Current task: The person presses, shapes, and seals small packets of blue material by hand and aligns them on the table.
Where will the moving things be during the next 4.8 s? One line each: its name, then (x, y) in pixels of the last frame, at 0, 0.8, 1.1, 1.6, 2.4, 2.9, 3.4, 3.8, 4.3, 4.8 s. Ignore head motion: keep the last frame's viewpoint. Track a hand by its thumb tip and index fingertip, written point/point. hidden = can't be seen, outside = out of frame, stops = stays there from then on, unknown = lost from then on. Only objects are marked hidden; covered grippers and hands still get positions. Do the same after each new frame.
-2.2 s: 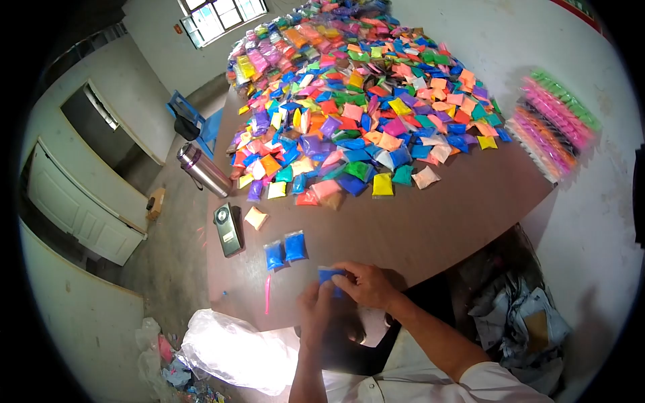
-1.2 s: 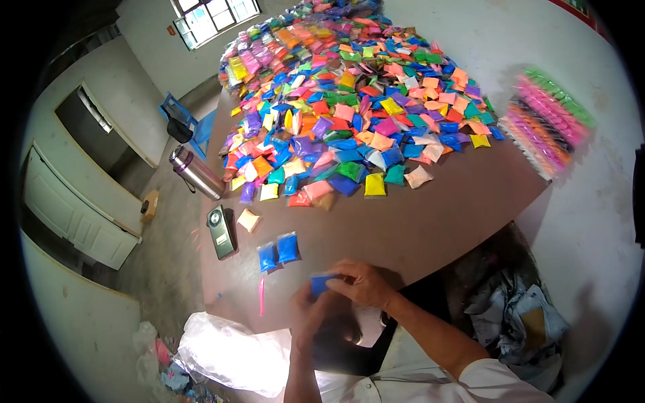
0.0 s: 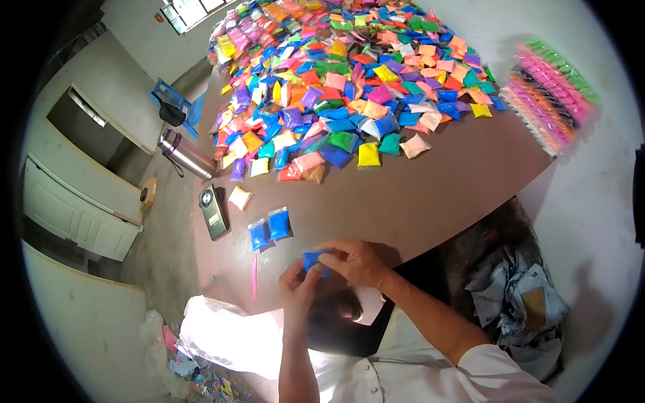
small blue clay packet: (315, 262) (322, 273) (319, 269) (316, 267) (317, 252) (314, 257) (317, 266) (322, 272) stops

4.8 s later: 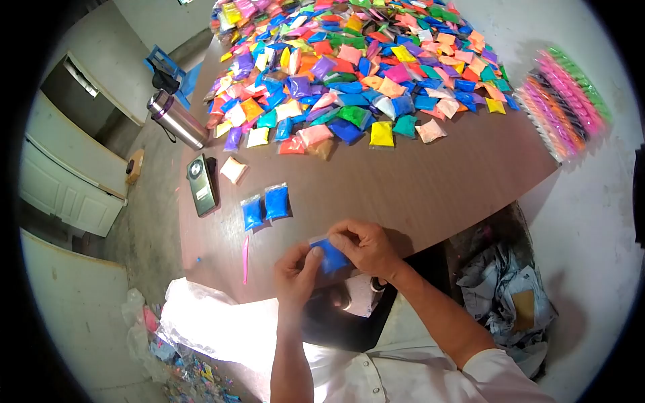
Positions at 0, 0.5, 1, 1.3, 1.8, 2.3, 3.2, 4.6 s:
small blue clay packet: (330, 255) (325, 245) (324, 240) (318, 237) (320, 238) (318, 244) (321, 246) (321, 259)
right hand: (333, 239)/(331, 236) (330, 244)/(328, 235) (330, 244)/(326, 229) (328, 247)/(327, 232) (329, 244)/(328, 230) (329, 244)/(327, 232) (329, 246)/(327, 238) (325, 251)/(325, 243)

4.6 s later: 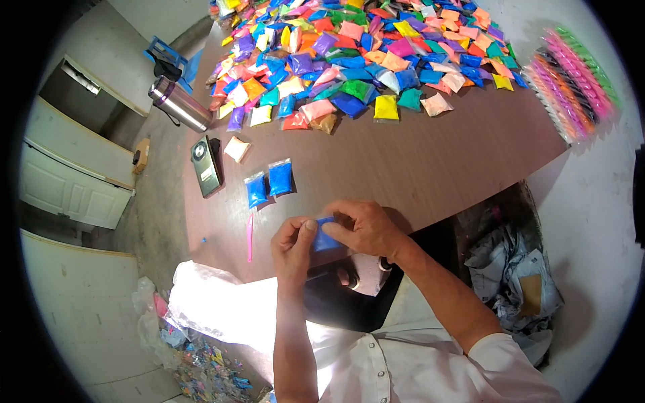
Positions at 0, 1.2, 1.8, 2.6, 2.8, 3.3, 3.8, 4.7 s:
small blue clay packet: (324, 235) (327, 212) (326, 211) (329, 219) (326, 220) (328, 228) (329, 233) (323, 231)
left hand: (313, 224)/(315, 222) (324, 225)/(325, 216) (328, 229)/(327, 216) (327, 229)/(326, 218) (325, 228)/(325, 218) (322, 227)/(321, 219) (316, 225)/(317, 221) (314, 224)/(313, 220)
right hand: (329, 226)/(329, 218) (334, 216)/(331, 202) (333, 220)/(330, 204) (333, 215)/(332, 207) (332, 220)/(328, 211) (332, 222)/(329, 214) (333, 222)/(331, 218) (328, 234)/(330, 220)

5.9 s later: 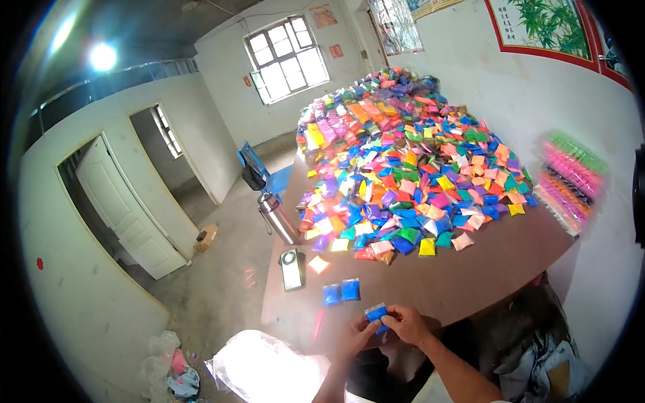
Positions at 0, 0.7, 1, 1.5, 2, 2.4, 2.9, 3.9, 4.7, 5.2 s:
small blue clay packet: (378, 317) (375, 314) (379, 313) (380, 314) (378, 319) (381, 323) (380, 328) (382, 328) (386, 330) (386, 331)
thin pink plastic tool: (319, 324) (319, 324) (319, 324) (319, 324) (319, 324) (319, 324) (319, 324) (344, 342) (375, 336) (382, 333)
left hand: (378, 319)/(379, 316) (379, 322)/(380, 317) (380, 323)/(380, 316) (376, 323)/(377, 318) (376, 321)/(377, 319) (377, 320)/(378, 318) (372, 317)/(374, 318) (343, 351)/(348, 346) (373, 338)/(372, 335) (378, 331)/(377, 330)
right hand: (384, 317)/(382, 313) (381, 319)/(383, 314) (383, 317)/(385, 313) (384, 315)/(385, 312) (384, 318)/(384, 313) (384, 320)/(383, 315) (383, 318)/(382, 314) (387, 342)/(385, 332) (395, 342)/(391, 338) (394, 343)/(391, 338)

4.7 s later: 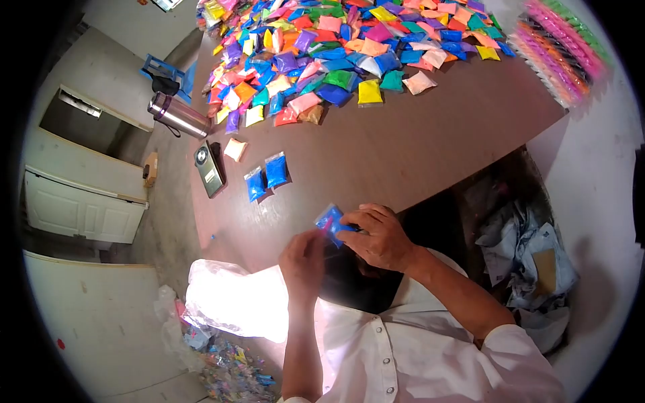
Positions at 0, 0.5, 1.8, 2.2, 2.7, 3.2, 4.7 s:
small blue clay packet: (333, 224) (334, 224) (333, 225) (332, 224) (363, 222) (367, 221) (361, 221)
thin pink plastic tool: (324, 230) (332, 224) (313, 222) (303, 229) (358, 229) (366, 220) (334, 224)
left hand: (319, 238)/(317, 233) (322, 227)/(320, 226) (306, 229)/(304, 229) (298, 237)/(296, 236) (351, 236)/(347, 234) (354, 224)/(352, 221) (329, 233)/(328, 232)
right hand: (350, 239)/(342, 235) (349, 240)/(343, 235) (348, 239)/(343, 234) (347, 240)/(344, 232) (373, 229)/(378, 215) (373, 230)/(380, 218) (375, 230)/(373, 218)

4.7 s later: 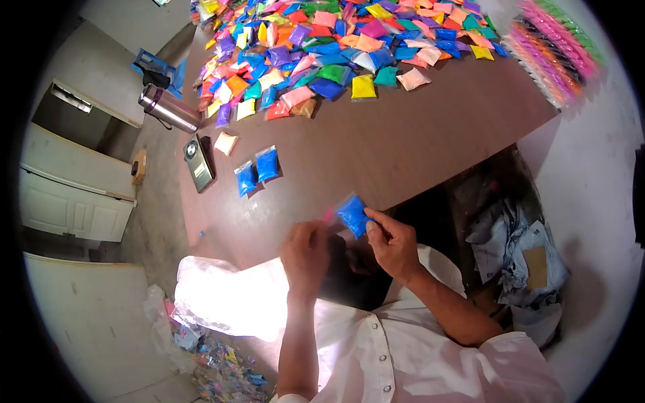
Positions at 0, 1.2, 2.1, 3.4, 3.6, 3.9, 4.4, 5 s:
small blue clay packet: (354, 216) (342, 208) (322, 178) (287, 157) stops
thin pink plastic tool: (326, 219) (253, 214) (243, 214) (237, 212) (237, 213) (238, 213) (237, 215) (244, 215)
left hand: (321, 227)/(320, 226) (252, 221)/(251, 221) (244, 222)/(242, 222) (239, 223)/(237, 223) (240, 223)/(236, 221) (240, 224)/(237, 223) (240, 225)/(235, 221) (245, 228)/(239, 224)
right hand: (369, 225)/(366, 212) (348, 229)/(354, 216) (319, 196)/(309, 170) (282, 174)/(271, 151) (277, 169)/(267, 146) (270, 135)/(264, 125) (260, 94)/(259, 89) (253, 73)/(253, 69)

